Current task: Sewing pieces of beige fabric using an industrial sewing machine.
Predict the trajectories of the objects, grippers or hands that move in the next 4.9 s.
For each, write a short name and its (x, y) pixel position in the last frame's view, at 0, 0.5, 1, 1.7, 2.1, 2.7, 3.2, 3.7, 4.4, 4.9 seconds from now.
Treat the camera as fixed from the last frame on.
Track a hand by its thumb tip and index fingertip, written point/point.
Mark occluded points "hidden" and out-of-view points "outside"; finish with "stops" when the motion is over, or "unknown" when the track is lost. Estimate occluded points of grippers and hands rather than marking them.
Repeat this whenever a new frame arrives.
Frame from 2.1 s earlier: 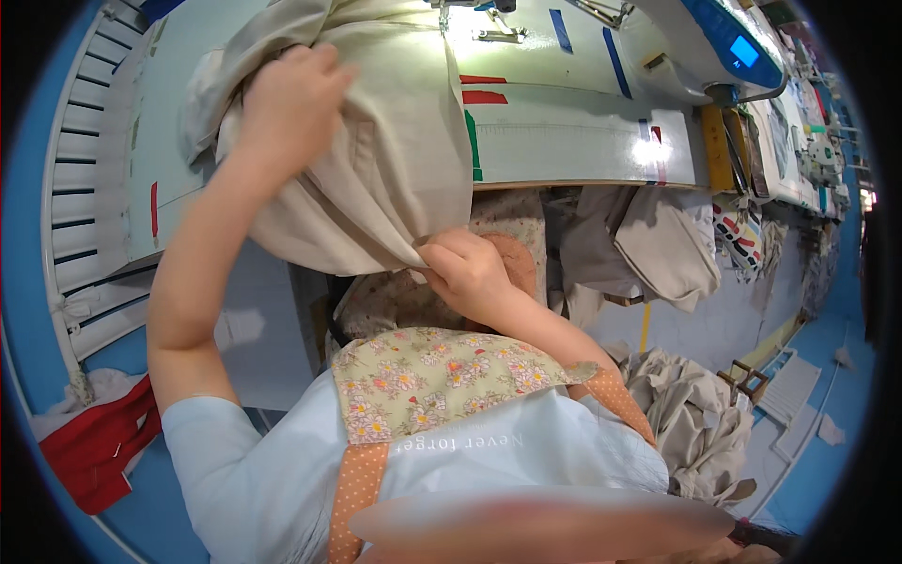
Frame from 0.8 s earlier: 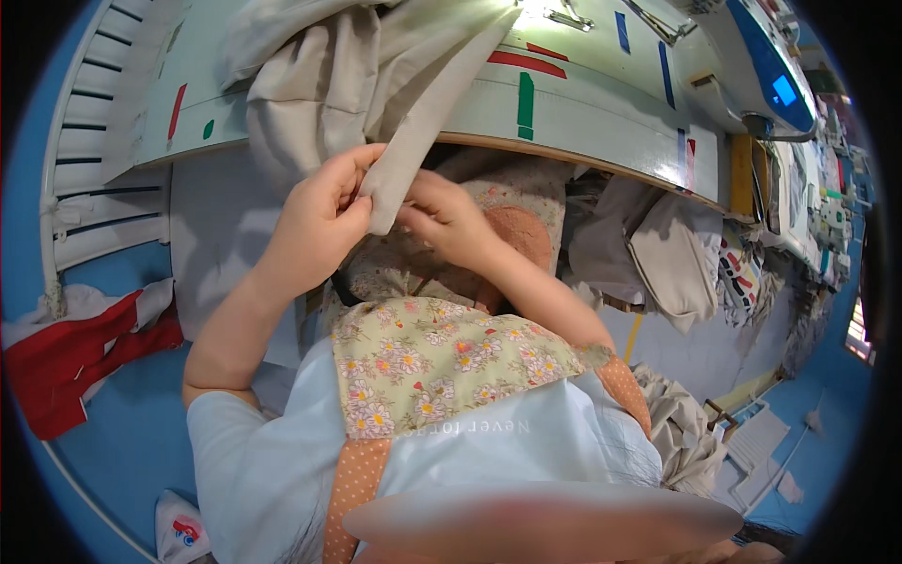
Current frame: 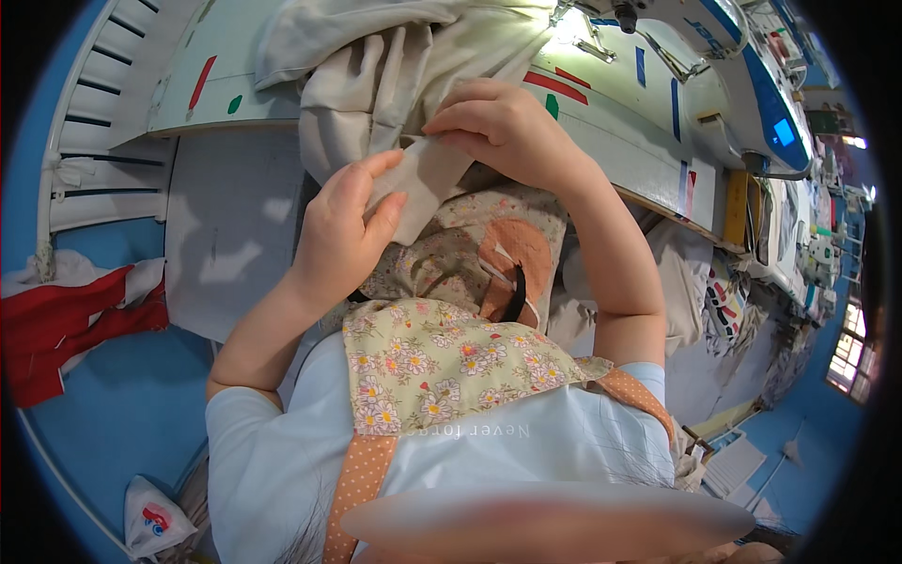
beige fabric garment: (395, 82) (412, 93) (430, 96) (429, 95) (430, 64) (421, 69) (434, 57) (431, 52) (438, 6) (430, 18)
left hand: (398, 196)/(392, 153) (457, 225)/(466, 209) (487, 248)/(500, 235) (401, 255)/(409, 242) (491, 118)/(522, 108) (491, 123)/(527, 111) (494, 125)/(539, 119) (491, 118)/(536, 112) (491, 60)/(543, 68) (496, 80)/(533, 78)
right hand: (448, 141)/(432, 126) (501, 192)/(496, 175) (509, 217)/(509, 198) (506, 225)/(505, 212) (520, 234)/(520, 217) (512, 236)/(513, 220) (523, 242)/(521, 226) (520, 229)/(516, 209) (531, 170)/(528, 143) (531, 155)/(529, 129)

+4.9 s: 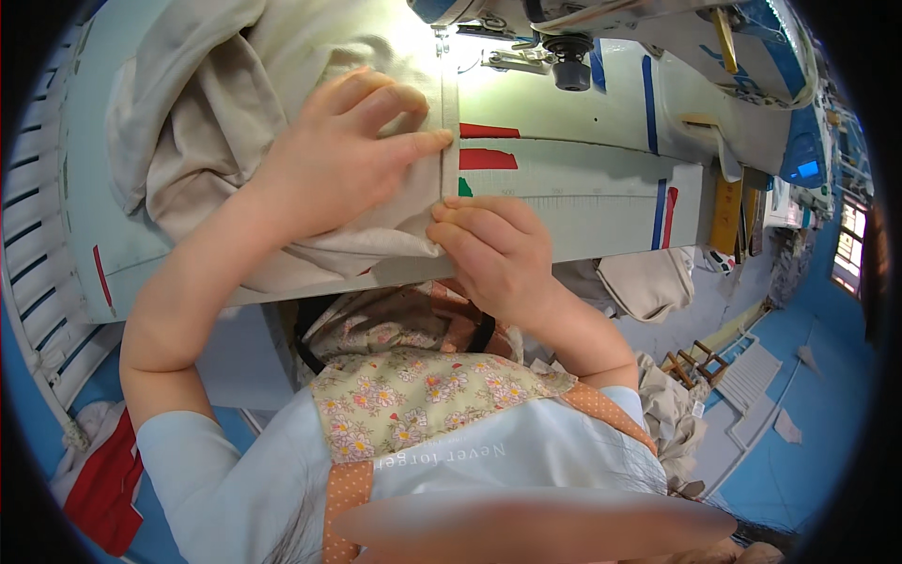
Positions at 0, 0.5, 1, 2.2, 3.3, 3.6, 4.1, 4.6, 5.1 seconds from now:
beige fabric garment: (261, 113) (249, 90) (241, 73) (248, 100) (284, 183) (287, 167) (270, 197) (262, 177) (299, 203)
left hand: (384, 151)/(433, 134) (396, 168)/(443, 134) (397, 126)/(438, 100) (249, 253)/(238, 256) (292, 257)/(285, 216) (386, 292)/(413, 278) (413, 220)/(435, 205) (390, 137)/(429, 107) (393, 277)/(441, 258)
right hand: (451, 254)/(440, 228) (450, 192)/(440, 172) (455, 159)/(447, 144) (411, 178)/(407, 148) (424, 313)/(424, 320) (433, 310)/(433, 314) (436, 316)/(432, 316) (448, 331)/(444, 333) (445, 333)/(440, 330)

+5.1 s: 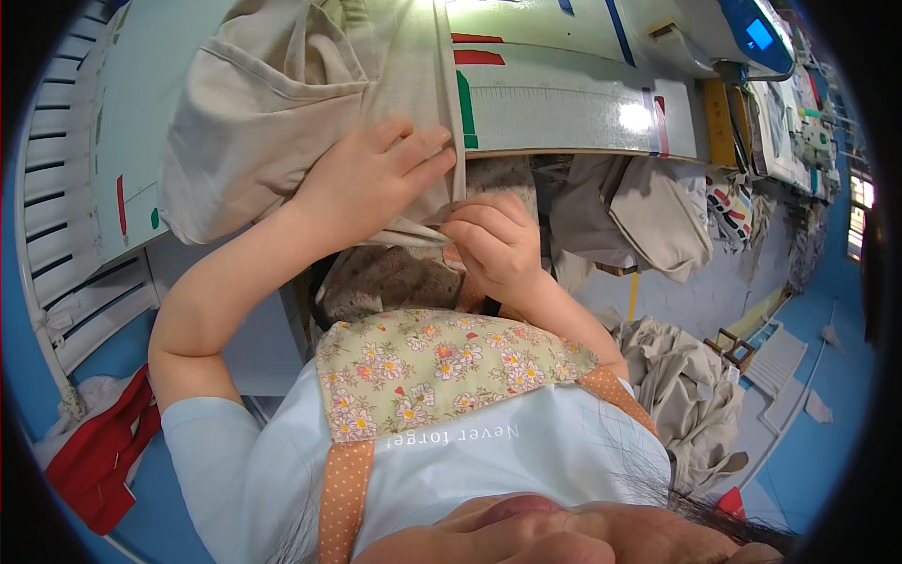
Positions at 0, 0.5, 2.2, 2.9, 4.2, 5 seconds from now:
beige fabric garment: (317, 106) (297, 102) (307, 70) (291, 48) (310, 54) (312, 43)
left hand: (401, 181)/(447, 158) (408, 111)/(435, 83) (407, 117)/(444, 93) (397, 73)/(438, 48) (406, 108)/(444, 83) (401, 104)/(441, 81)
right hand: (456, 240)/(450, 229) (453, 235)/(448, 228) (458, 235)/(449, 223) (454, 186)/(446, 162) (455, 168)/(449, 151) (452, 163)/(446, 144)

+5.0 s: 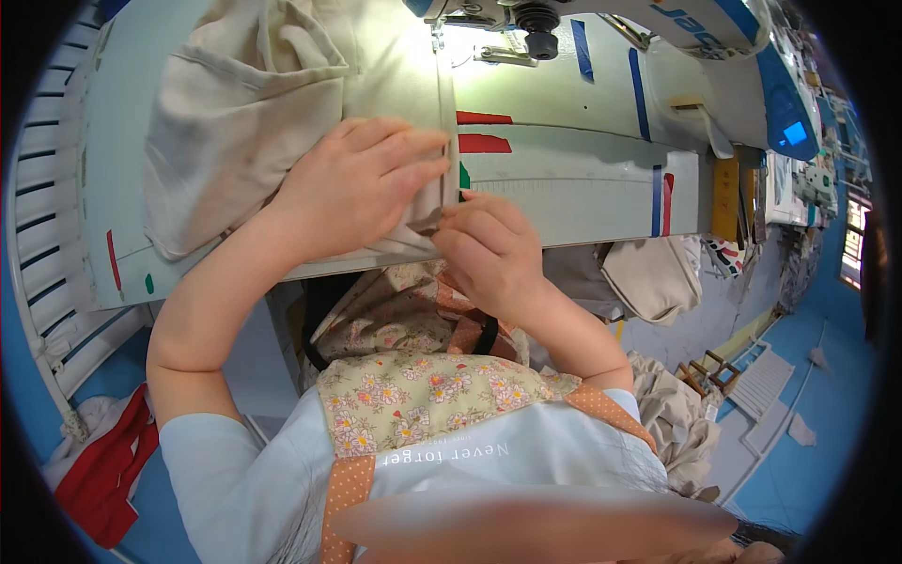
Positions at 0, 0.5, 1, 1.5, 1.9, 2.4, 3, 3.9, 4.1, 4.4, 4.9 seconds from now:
beige fabric garment: (299, 110) (292, 85) (285, 78) (281, 71) (290, 79) (284, 69) (273, 57) (251, 44) (246, 45) (239, 55) (256, 63)
left hand: (396, 183)/(441, 161) (395, 149)/(441, 126) (384, 140)/(430, 116) (385, 128)/(435, 105) (398, 179)/(441, 137) (393, 152)/(438, 118) (393, 128)/(428, 108) (390, 84)/(430, 65) (396, 73)/(426, 56) (399, 69)/(431, 51) (406, 77)/(431, 58)
right hand: (448, 252)/(442, 237) (449, 220)/(442, 200) (449, 218)/(439, 197) (450, 196)/(445, 177) (455, 192)/(447, 169) (458, 172)/(446, 148) (461, 152)/(446, 126) (457, 125)/(445, 87) (457, 120)/(447, 76) (459, 119)/(449, 71) (474, 113)/(466, 72)

